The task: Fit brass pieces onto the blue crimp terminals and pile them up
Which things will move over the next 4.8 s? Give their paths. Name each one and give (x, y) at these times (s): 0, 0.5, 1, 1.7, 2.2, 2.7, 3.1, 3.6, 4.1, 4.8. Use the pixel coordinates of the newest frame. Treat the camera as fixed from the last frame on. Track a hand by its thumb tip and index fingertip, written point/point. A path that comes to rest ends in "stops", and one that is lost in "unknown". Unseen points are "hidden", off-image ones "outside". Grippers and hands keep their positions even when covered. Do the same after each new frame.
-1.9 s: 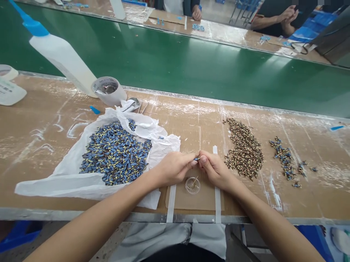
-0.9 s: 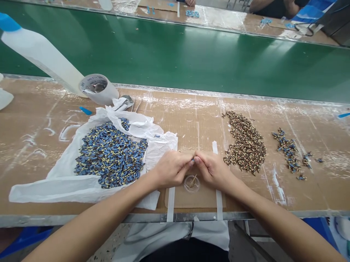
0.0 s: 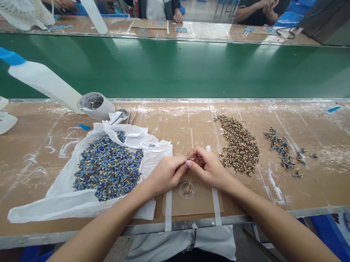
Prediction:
left hand: (189, 164)/(188, 173) (154, 140)/(154, 138) (153, 146)/(151, 148) (145, 140)/(146, 137) (168, 150)/(170, 151) (183, 165)/(187, 165) (186, 172)/(186, 171) (188, 170)/(184, 172) (187, 167)/(186, 169) (190, 172)/(187, 172)
right hand: (187, 164)/(191, 163) (246, 126)/(248, 130) (271, 129)/(273, 132) (257, 123)/(257, 126) (219, 144)/(217, 148) (194, 186)/(192, 179) (192, 180)/(191, 178) (189, 172)/(179, 168) (189, 167)/(187, 167) (190, 171)/(185, 168)

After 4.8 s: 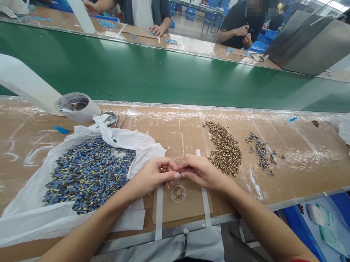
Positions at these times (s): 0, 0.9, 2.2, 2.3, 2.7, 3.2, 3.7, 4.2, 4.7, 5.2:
blue crimp terminal: (180, 175) (176, 169) (178, 171) stops
wooden toothpick: (180, 189) (180, 189) (185, 165) (185, 165) (186, 165) (185, 166) (184, 168) (184, 167) (183, 190) (181, 191)
right hand: (182, 174)/(177, 173) (187, 181)/(187, 180) (192, 162)/(191, 163) (191, 163)/(191, 164) (191, 163)/(191, 165) (189, 166)/(191, 168) (189, 169)/(191, 172) (188, 168)/(190, 171) (187, 188)/(188, 190) (184, 189)/(186, 191)

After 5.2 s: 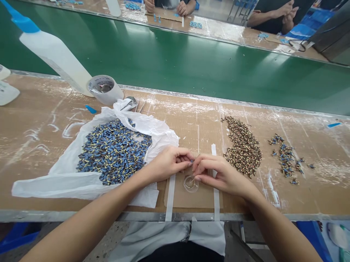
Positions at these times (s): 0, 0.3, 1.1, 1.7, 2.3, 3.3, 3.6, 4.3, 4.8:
blue crimp terminal: (190, 163) (191, 161) (192, 160) (192, 159) (194, 158) (193, 163) (193, 164) (192, 164) (194, 157)
small brass piece: hidden hidden hidden (207, 149) (196, 154) (194, 162) (194, 162) (193, 161) (196, 152)
left hand: (191, 165)/(195, 166) (192, 162)/(195, 164) (193, 162)/(193, 162) (193, 160)/(194, 162) (192, 160)/(189, 167) (192, 165)/(190, 170) (191, 165)/(190, 170) (189, 165)/(186, 171) (194, 161)/(191, 168)
right hand: (197, 179)/(199, 181) (205, 171)/(200, 164) (230, 147)/(226, 147) (210, 151)/(207, 150) (198, 158)/(199, 158) (197, 165)/(200, 168) (196, 165)/(199, 169) (194, 165)/(198, 168) (197, 156)/(199, 158)

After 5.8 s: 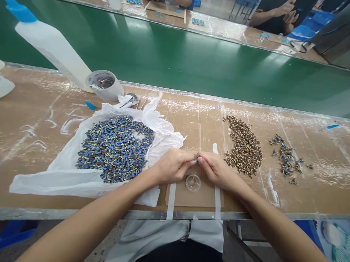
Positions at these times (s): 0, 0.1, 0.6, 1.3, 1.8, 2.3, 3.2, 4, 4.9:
blue crimp terminal: (196, 159) (195, 160) (196, 157) (196, 159) (195, 158) (187, 146) (196, 157) hidden hidden
small brass piece: (197, 156) (197, 157) (199, 155) (198, 155) (197, 154) (192, 145) (198, 152) hidden hidden
left hand: (193, 163)/(189, 171) (193, 164)/(189, 171) (195, 160)/(199, 168) (194, 163)/(193, 170) (193, 163)/(190, 170) (187, 146)/(175, 157) (195, 163)/(189, 168) (145, 125)/(140, 131) (138, 122)/(133, 126)
right hand: (197, 160)/(202, 169) (197, 160)/(201, 170) (202, 154)/(201, 167) (197, 159)/(203, 170) (197, 158)/(200, 169) (203, 153)/(200, 167) (199, 155)/(199, 160) (263, 135)/(262, 142) (251, 123)/(247, 130)

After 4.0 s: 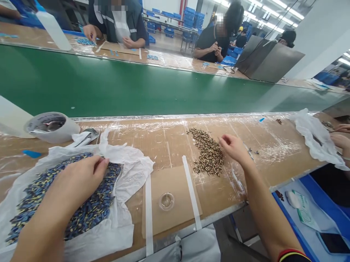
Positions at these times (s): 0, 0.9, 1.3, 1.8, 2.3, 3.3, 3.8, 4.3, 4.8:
blue crimp terminal: hidden hidden hidden hidden hidden hidden (157, 174) (164, 177) (164, 174)
left hand: (110, 161)/(105, 169) (101, 161)/(95, 166) (101, 164)/(101, 166) (121, 167)/(124, 167) (152, 178)/(158, 182) (151, 174)/(152, 172) (158, 174)/(157, 185) (167, 182)/(161, 200) (166, 177)/(163, 189)
right hand: (219, 141)/(221, 146) (205, 135)/(206, 141) (200, 143)/(201, 148) (197, 145)/(200, 150) (193, 149)/(196, 155) (187, 156)/(190, 162) (184, 160)/(185, 165) (167, 178)/(164, 178) (167, 175)/(167, 175)

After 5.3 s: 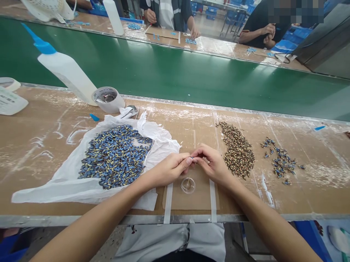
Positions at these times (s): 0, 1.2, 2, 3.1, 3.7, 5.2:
wooden toothpick: (189, 183) (189, 183) (190, 183) (197, 156) (196, 158) (198, 159)
left hand: (194, 160)/(190, 171) (185, 161)/(180, 170) (187, 161)/(178, 168) (190, 164)/(181, 170) (190, 165)/(182, 171) (191, 164)/(191, 168)
right hand: (194, 158)/(193, 160) (193, 173)/(194, 175) (192, 183)/(194, 185) (206, 155)/(205, 155) (203, 158)/(203, 159) (204, 161)/(206, 164)

